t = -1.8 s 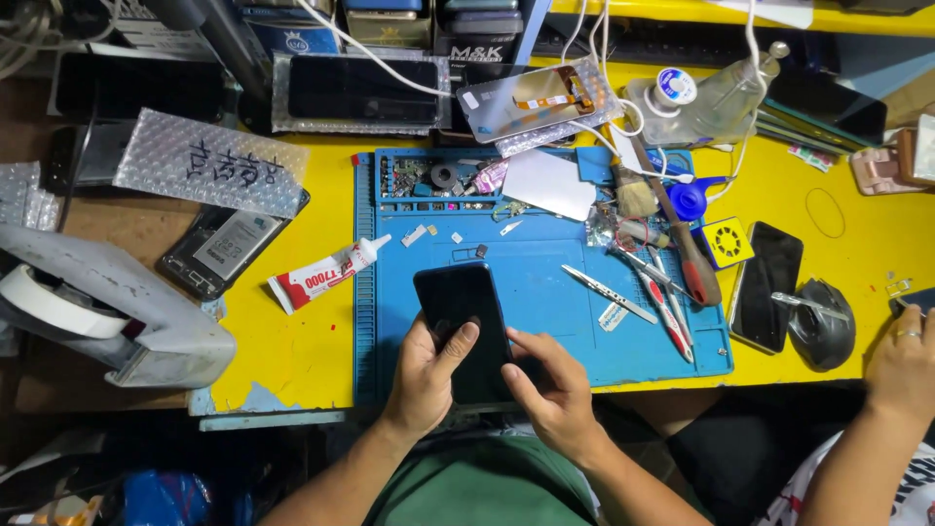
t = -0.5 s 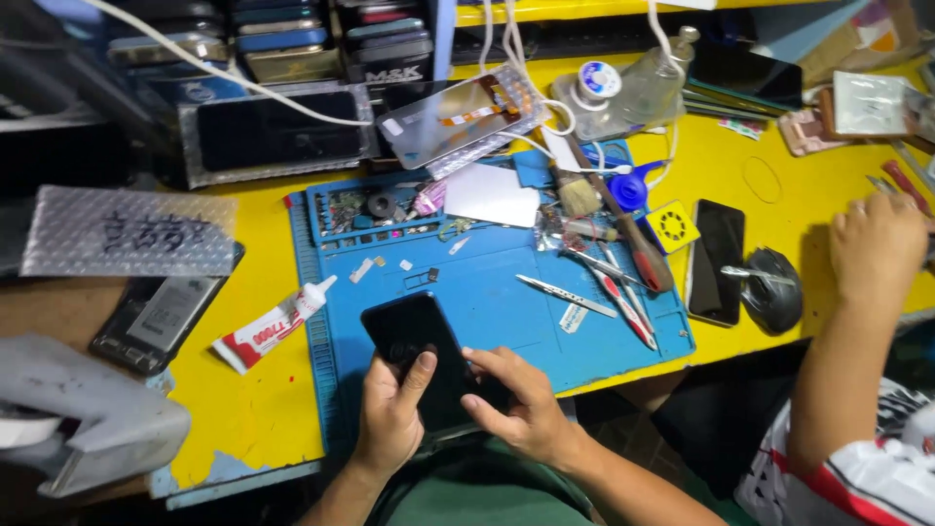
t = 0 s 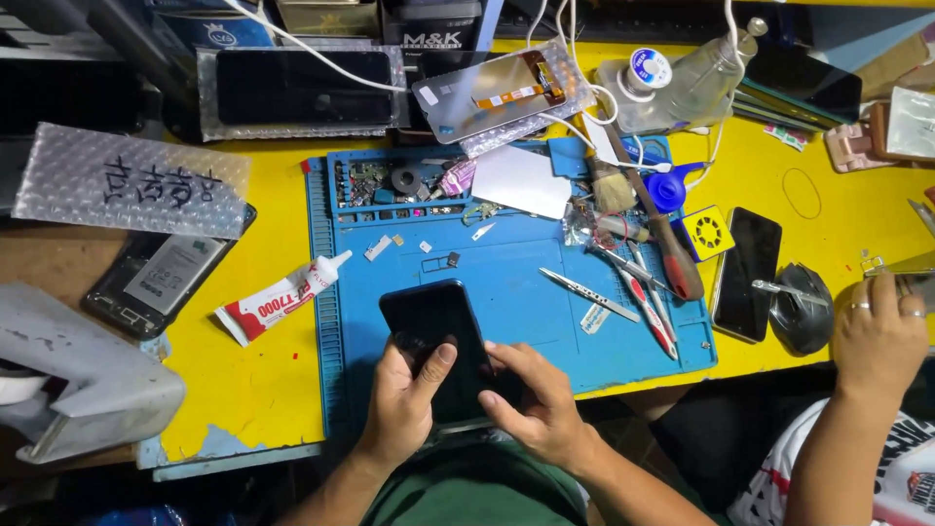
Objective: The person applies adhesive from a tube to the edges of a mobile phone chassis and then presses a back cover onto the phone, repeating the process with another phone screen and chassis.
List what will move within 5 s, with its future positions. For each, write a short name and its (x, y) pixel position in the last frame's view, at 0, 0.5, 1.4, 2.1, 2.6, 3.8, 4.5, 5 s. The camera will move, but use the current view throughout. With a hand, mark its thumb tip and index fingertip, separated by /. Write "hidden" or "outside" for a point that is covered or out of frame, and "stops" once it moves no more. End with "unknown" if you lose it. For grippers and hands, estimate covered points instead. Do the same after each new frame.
blue phone chassis: (441, 351) (441, 356) (442, 357) (429, 357) (437, 372) (468, 381) (563, 358) (586, 353)
black vivo phone screen: (441, 351) (441, 355) (441, 356) (430, 356) (438, 372) (492, 406) (567, 370) (598, 356)
left hand: (449, 349)/(448, 332) (447, 353)/(446, 331) (447, 350)/(440, 310) (373, 335)/(393, 295) (384, 341)/(413, 299) (442, 384)/(459, 342) (557, 431)/(541, 333) (597, 432)/(572, 340)
right hand: (482, 396)/(488, 345) (480, 400)/(484, 348) (483, 399)/(489, 349) (506, 388)/(498, 346) (513, 396)/(507, 357) (552, 487)/(561, 381) (568, 436)/(571, 341) (558, 429)/(562, 332)

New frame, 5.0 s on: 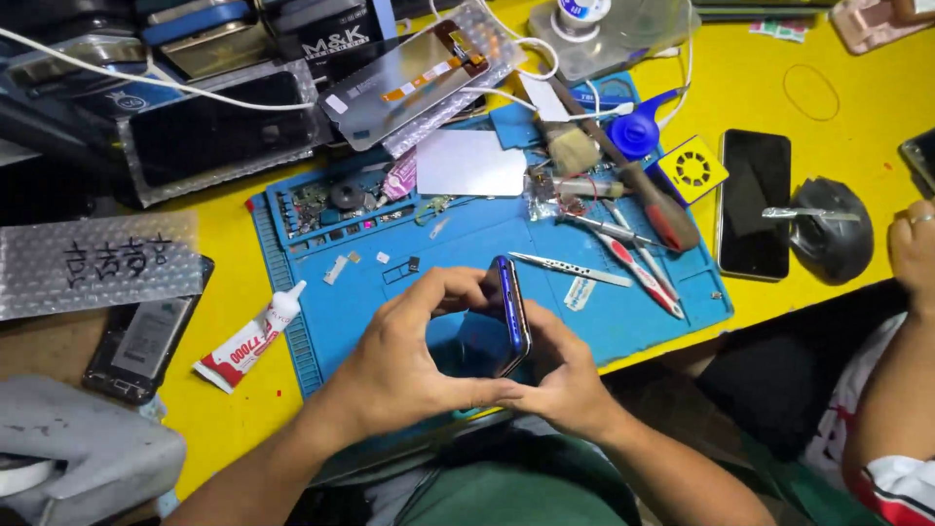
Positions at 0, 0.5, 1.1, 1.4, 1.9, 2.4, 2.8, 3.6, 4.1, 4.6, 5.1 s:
blue phone chassis: (504, 319) (486, 326) (427, 372) (428, 391) (427, 394) (431, 392) (447, 390) (466, 378) stops
black vivo phone screen: (522, 319) (502, 325) (534, 352) (523, 355) (514, 359) (511, 356) (500, 365) (536, 350) stops
red and white T7000 glue tube: (248, 343) (248, 343) (248, 343) (248, 343) (248, 343) (248, 343) (248, 343) (236, 352) (506, 406) (518, 440) (531, 443)
small white glue cap: (298, 289) (298, 289) (298, 289) (298, 289) (298, 289) (298, 289) (298, 289) (261, 300) (342, 375) (435, 459) (439, 460)
left hand: (514, 396)/(482, 309) (496, 397)/(464, 310) (468, 428)/(406, 317) (467, 446)/(400, 347) (398, 433)/(393, 366) (398, 442)/(385, 369) (358, 468)/(346, 387) (226, 346)/(191, 311) (421, 516)/(436, 505) (392, 465)/(386, 457) (395, 457)/(390, 445)
right hand: (496, 397)/(498, 300) (487, 399)/(491, 302) (566, 397)/(540, 295) (558, 395)/(514, 313) (557, 392)/(497, 320) (551, 392)/(492, 325) (533, 404)/(471, 338) (527, 416)/(492, 337) (478, 426)/(456, 415) (462, 455)/(462, 420) (468, 454)/(470, 419)

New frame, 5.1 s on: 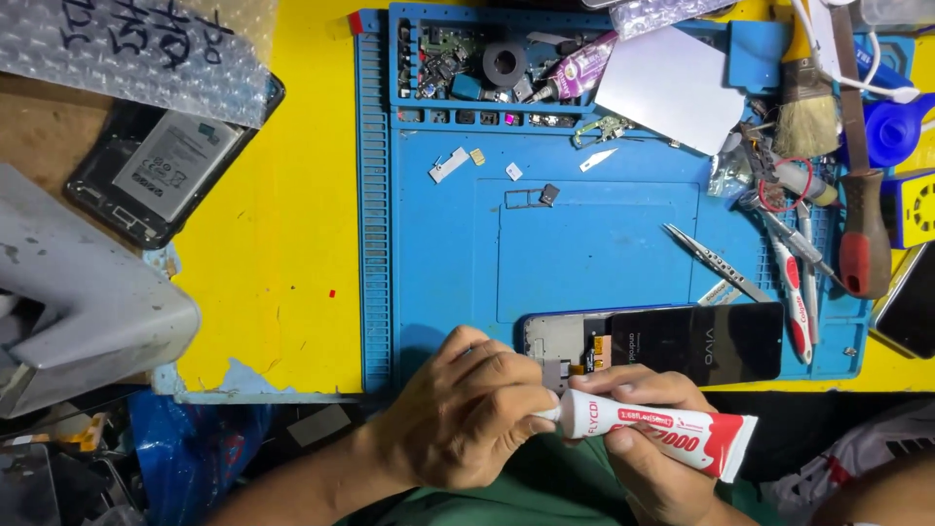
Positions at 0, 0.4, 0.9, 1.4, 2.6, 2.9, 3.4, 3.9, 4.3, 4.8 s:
red and white T7000 glue tube: (657, 431) (706, 423) (625, 414) (606, 395) stops
small white glue cap: (546, 415) (473, 356) (498, 397) (498, 387) (497, 381) stops
left hand: (548, 418)/(541, 401) (492, 363)/(481, 361) (514, 389)/(478, 381) (511, 375)/(472, 370) (511, 370)/(474, 366) (511, 370)/(475, 367) (509, 370)/(478, 363) (506, 358)/(481, 358) stops
right hand: (612, 432)/(622, 395) (653, 416)/(677, 378) (594, 420)/(608, 382) (585, 421)/(602, 368) (580, 422)/(603, 367) (581, 424)/(601, 365) (579, 421)/(597, 363) (584, 426)/(601, 368) (592, 438)/(601, 376) (597, 432)/(596, 380)

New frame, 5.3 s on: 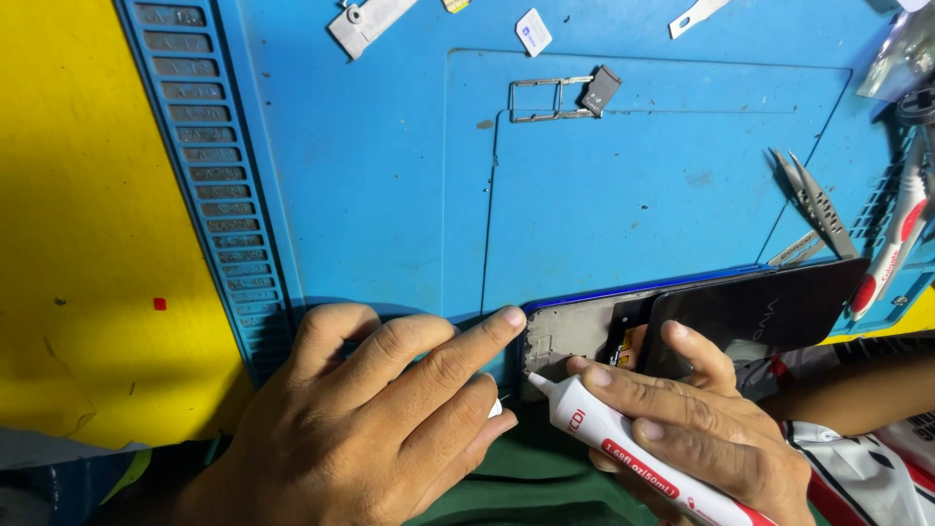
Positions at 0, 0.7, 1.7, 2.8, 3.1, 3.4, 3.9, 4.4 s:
red and white T7000 glue tube: (653, 460) (650, 466) (655, 470) (702, 463) (713, 461) (715, 449) (717, 439) (741, 421)
left hand: (514, 404)/(467, 405) (516, 397)/(467, 400) (514, 396)/(461, 400) (504, 445)/(520, 401) (500, 419)/(509, 397) (500, 407)/(533, 367) (499, 402)/(515, 389) (498, 399)/(537, 360)
right hand: (598, 462)/(639, 422) (668, 476)/(626, 430) (611, 472)/(619, 430) (620, 456)/(618, 409) (621, 450)/(594, 405) (625, 447)/(617, 395) (628, 436)/(598, 383) (647, 416)/(627, 362)

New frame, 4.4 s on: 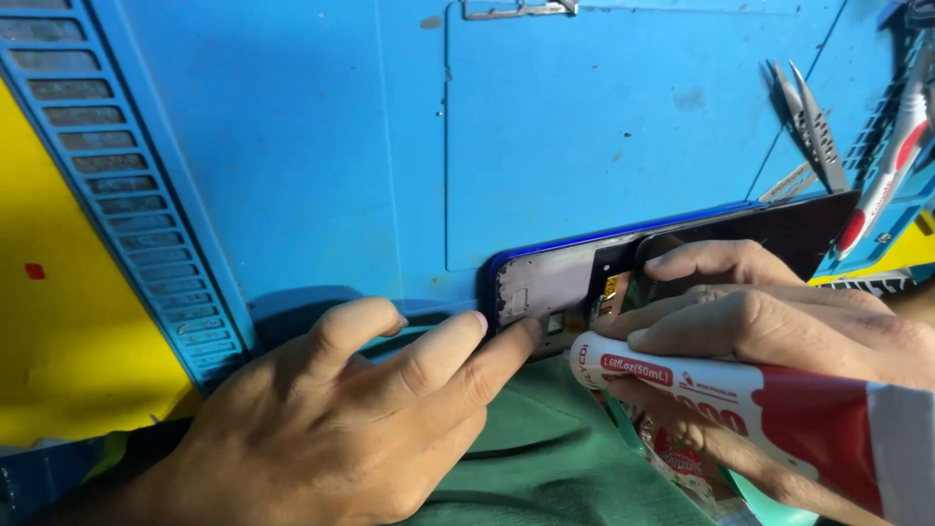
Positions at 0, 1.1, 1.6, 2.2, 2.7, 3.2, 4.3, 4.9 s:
red and white T7000 glue tube: (752, 409) (682, 421) (642, 421) (636, 422) (660, 411) (709, 399) (860, 394) outside
left hand: (481, 396)/(523, 348) (472, 433)/(467, 413) (465, 433)/(450, 425) (463, 426)/(447, 424) (473, 423)/(477, 417) (473, 410)/(525, 326) (512, 466)/(482, 430) outside
right hand: (647, 405)/(624, 347) (668, 439)/(649, 361) (634, 446)/(612, 362) (649, 490)/(617, 363) (681, 464)/(647, 353) (763, 441)/(688, 342) (802, 345)/(812, 311) outside

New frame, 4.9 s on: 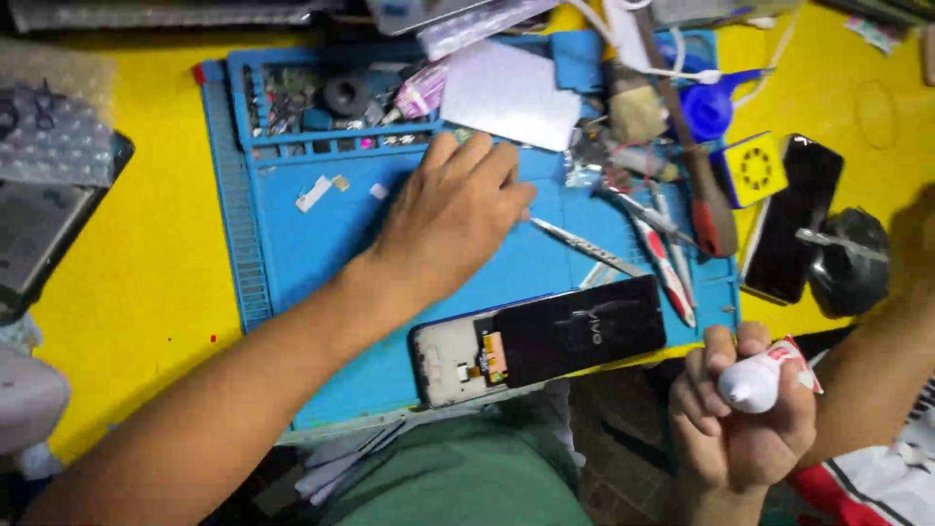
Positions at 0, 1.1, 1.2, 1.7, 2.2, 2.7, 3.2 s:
black vivo phone screen: (580, 330) (555, 325) (558, 325) (569, 331) (467, 431) (364, 397) (369, 388)
red and white T7000 glue tube: (765, 378) (761, 352) (764, 354) (770, 355) (616, 334) (565, 329) (572, 336)
left hand: (514, 207)/(508, 205) (549, 396)/(549, 269) (572, 387)/(570, 267) (578, 390)/(573, 278) (463, 448)/(436, 325) (393, 434)/(364, 338) (359, 356)/(352, 360)
right hand: (787, 369)/(746, 354) (772, 349)/(744, 333) (774, 352)/(749, 334) (793, 356)/(761, 328) (571, 356)/(586, 311) (512, 360)/(519, 296) (517, 366)/(521, 303)

